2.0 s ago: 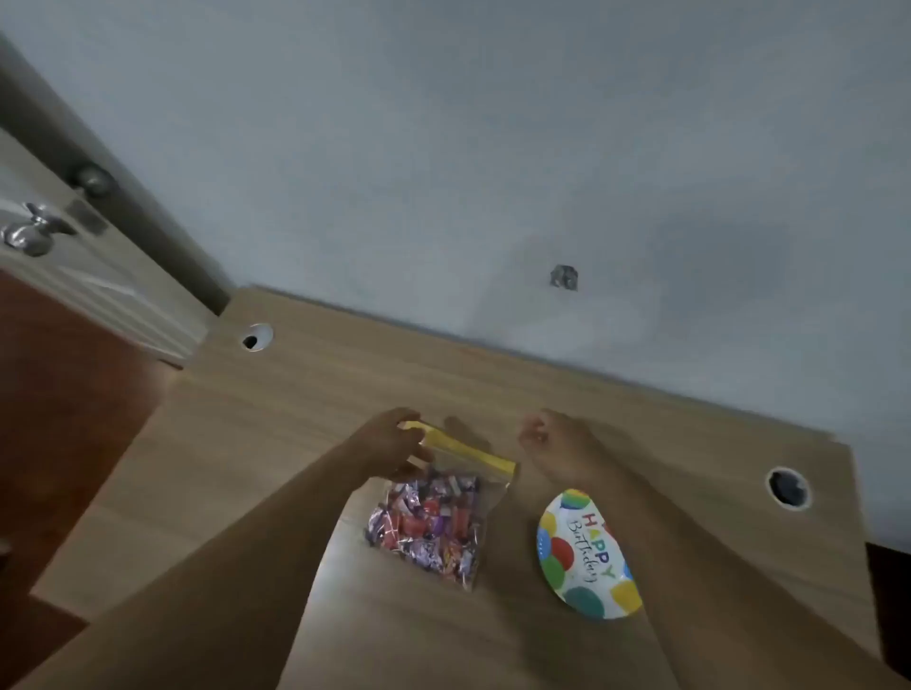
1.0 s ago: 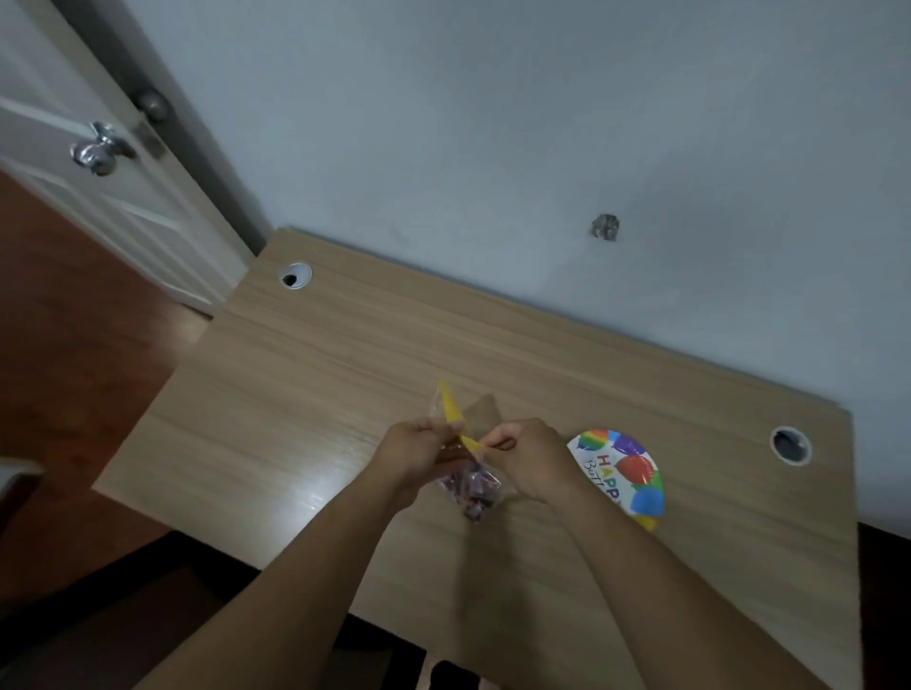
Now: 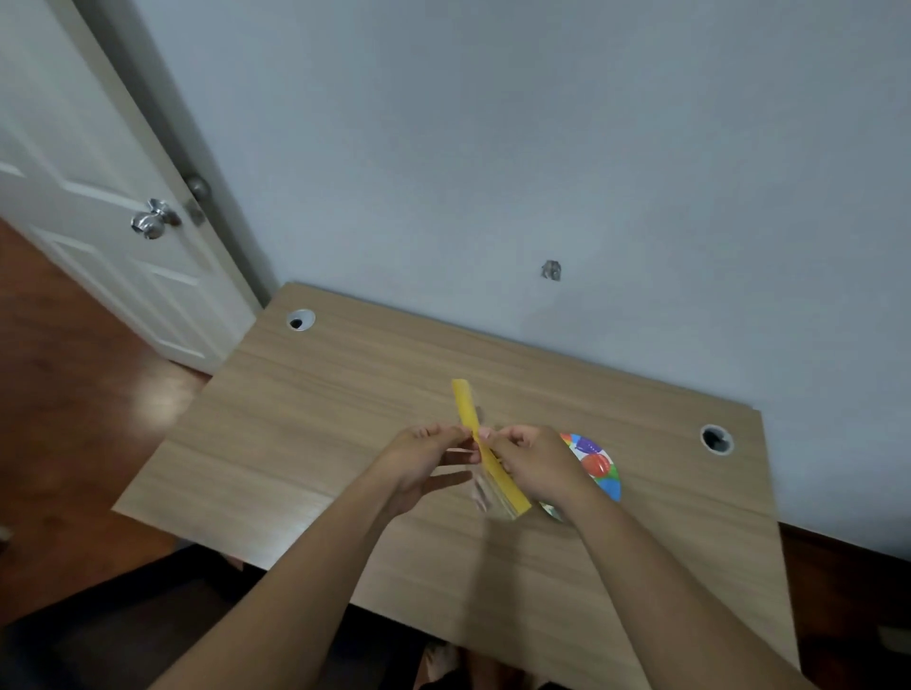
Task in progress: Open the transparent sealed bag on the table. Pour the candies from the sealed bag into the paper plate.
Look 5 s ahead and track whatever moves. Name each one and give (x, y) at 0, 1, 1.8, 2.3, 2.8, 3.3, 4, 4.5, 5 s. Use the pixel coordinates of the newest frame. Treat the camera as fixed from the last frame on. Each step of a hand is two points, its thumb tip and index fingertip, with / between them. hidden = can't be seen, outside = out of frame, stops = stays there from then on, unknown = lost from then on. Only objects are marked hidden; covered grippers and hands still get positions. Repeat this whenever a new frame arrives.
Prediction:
clear zip bag of candies with yellow seal: (490, 464) (478, 484) (467, 498) (480, 483) (501, 474) (495, 488) (541, 500) (579, 478) (589, 505)
left hand: (472, 435)/(479, 438) (464, 451)/(458, 449) (459, 467)/(455, 472) (434, 455)/(426, 461) (465, 448)/(451, 452) (438, 443)/(426, 451) (485, 526)/(493, 439) (574, 503)/(575, 484) (593, 506)/(589, 500)
right hand: (481, 429)/(483, 455) (475, 451)/(478, 466) (478, 460)/(486, 493) (547, 467)/(542, 452) (564, 445)/(564, 440) (565, 474)/(563, 475) (565, 449)/(557, 457) (682, 424)/(620, 450) (606, 513)/(600, 515)

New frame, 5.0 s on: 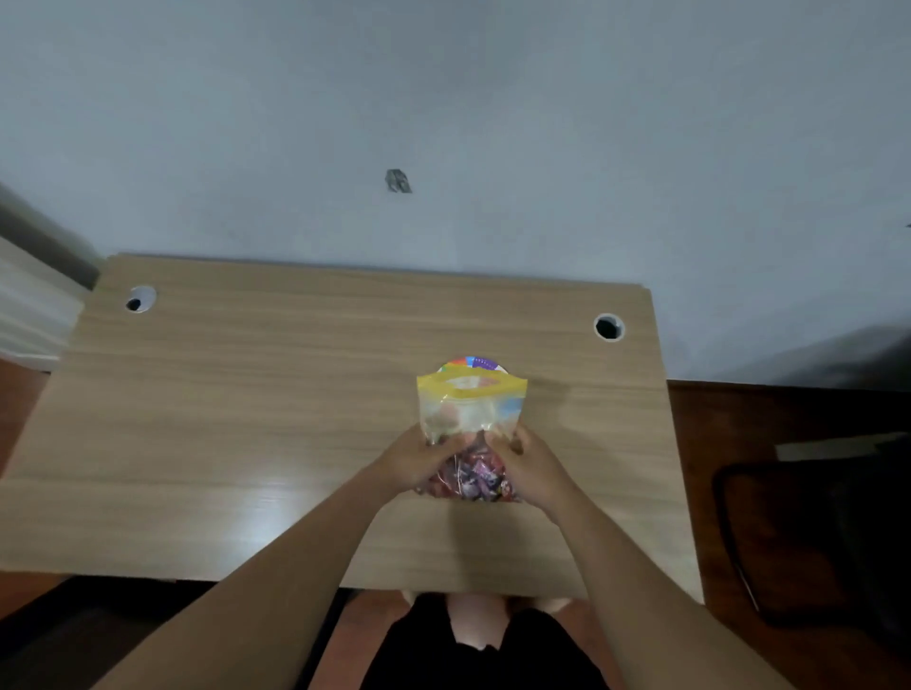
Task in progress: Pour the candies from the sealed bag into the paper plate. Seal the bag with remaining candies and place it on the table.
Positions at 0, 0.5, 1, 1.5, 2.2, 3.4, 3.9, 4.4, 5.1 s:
clear zip bag of candies with yellow seal: (471, 431) (474, 449) (470, 455) (470, 460) (469, 466) (466, 470) (464, 484) (456, 471) (393, 412)
left hand: (471, 433)/(472, 426) (483, 441)/(473, 449) (482, 444)/(468, 457) (475, 450)/(473, 454) (478, 461)/(471, 462) (467, 470)/(465, 466) (455, 464)/(457, 471) (428, 456)/(428, 446) (337, 383)/(345, 385)
right hand: (488, 435)/(485, 437) (493, 439)/(493, 446) (490, 442)/(492, 452) (490, 451)/(492, 466) (492, 458)/(500, 477) (490, 468)/(500, 481) (495, 480)/(503, 491) (488, 490)/(492, 492) (436, 437)/(446, 422)

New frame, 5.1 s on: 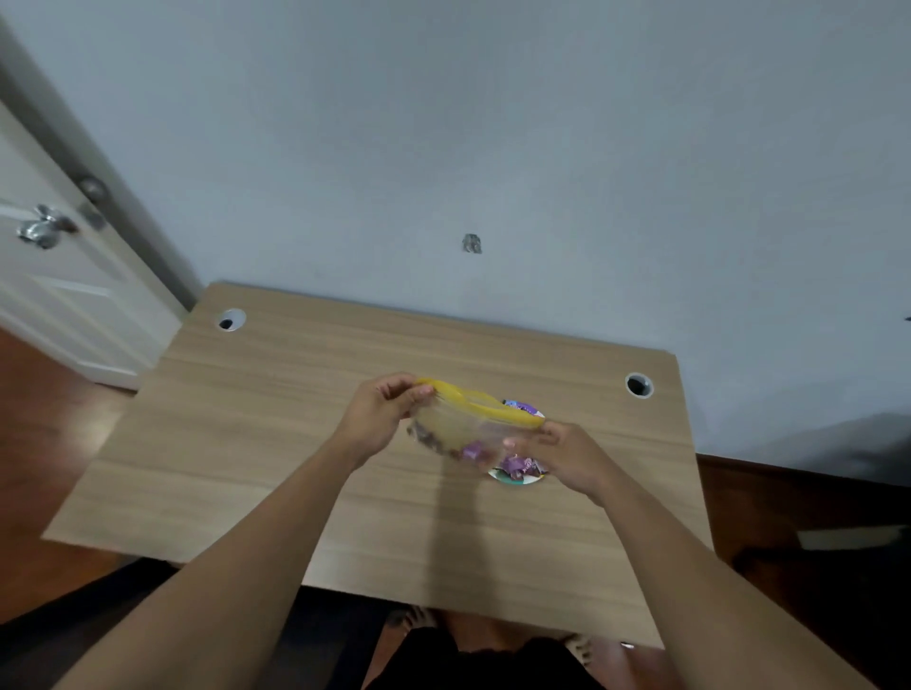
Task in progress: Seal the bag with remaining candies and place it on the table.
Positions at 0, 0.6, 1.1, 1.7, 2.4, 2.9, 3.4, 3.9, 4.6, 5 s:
clear zip bag of candies with yellow seal: (467, 424) (434, 402) (431, 403) (425, 414) (415, 412) (404, 393) (390, 390) (395, 407) (402, 470) (404, 440)
left hand: (425, 394)/(429, 398) (424, 375)/(424, 371) (401, 377)/(403, 379) (402, 378)/(400, 384) (389, 377)/(387, 386) (343, 357)/(347, 365) (314, 355)/(321, 361) (320, 375)/(327, 380) (333, 445)/(338, 452) (335, 417)/(334, 409)
right hand: (504, 448)/(509, 440) (435, 382)/(448, 382) (425, 387)/(426, 385) (411, 386)/(415, 388) (398, 380)/(409, 380) (414, 388)/(423, 384) (431, 402)/(445, 404) (438, 410)/(461, 416) (447, 466)/(457, 469) (495, 448)/(489, 443)

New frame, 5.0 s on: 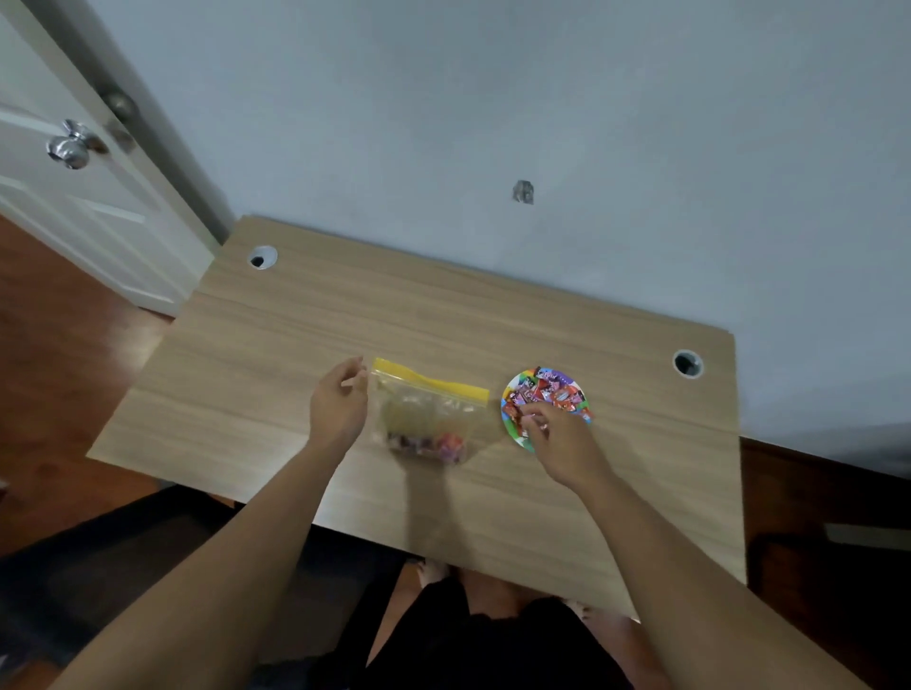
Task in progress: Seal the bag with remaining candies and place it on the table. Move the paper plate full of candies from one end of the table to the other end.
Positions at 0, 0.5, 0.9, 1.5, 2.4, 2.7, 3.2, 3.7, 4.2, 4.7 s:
colorful birthday paper plate: (545, 408) (545, 408) (545, 408) (552, 416) (715, 525) (816, 667) outside outside outside outside
left hand: (362, 373)/(361, 363) (455, 386)/(461, 384) (496, 392)/(496, 390) (508, 399)/(511, 401) (672, 481)/(670, 486) (778, 616)/(773, 614) outside outside outside outside
right hand: (527, 420)/(521, 413) (604, 431)/(600, 433) (590, 426)/(587, 428) (603, 431)/(601, 433) (792, 590)/(786, 591) outside outside outside outside outside

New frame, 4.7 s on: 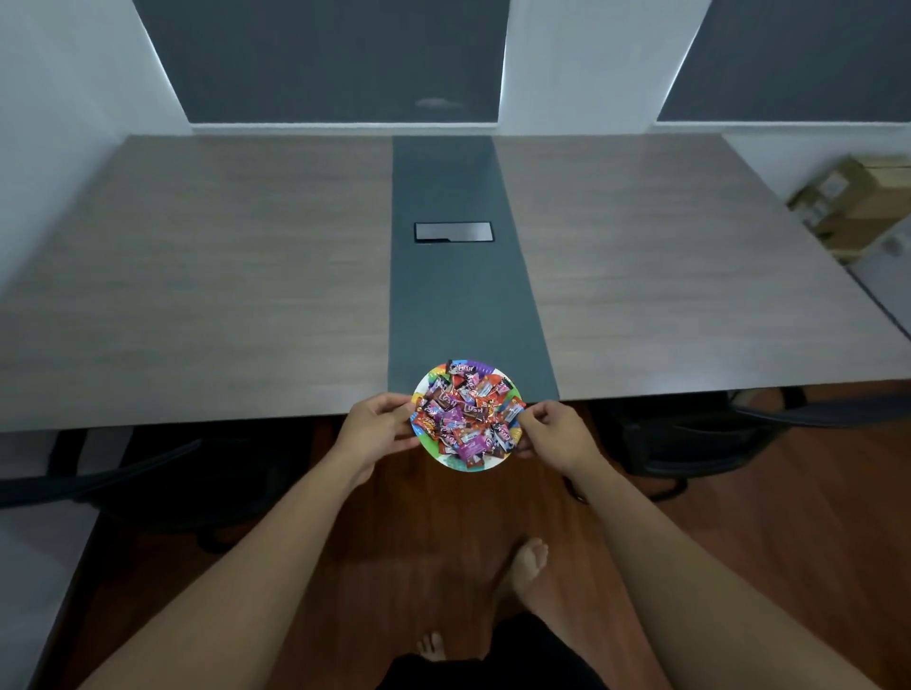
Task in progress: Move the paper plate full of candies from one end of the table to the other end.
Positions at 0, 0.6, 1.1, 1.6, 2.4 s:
colorful birthday paper plate: (467, 415) (490, 306) (477, 254) (458, 226) (455, 224)
left hand: (412, 405)/(417, 405) (447, 303)/(450, 305) (438, 247)/(442, 250) (421, 218)/(425, 222) (426, 223)/(429, 221)
right hand: (518, 413)/(524, 425) (532, 297)/(534, 308) (514, 251)/(517, 261) (491, 225)/(495, 234) (482, 223)/(480, 226)

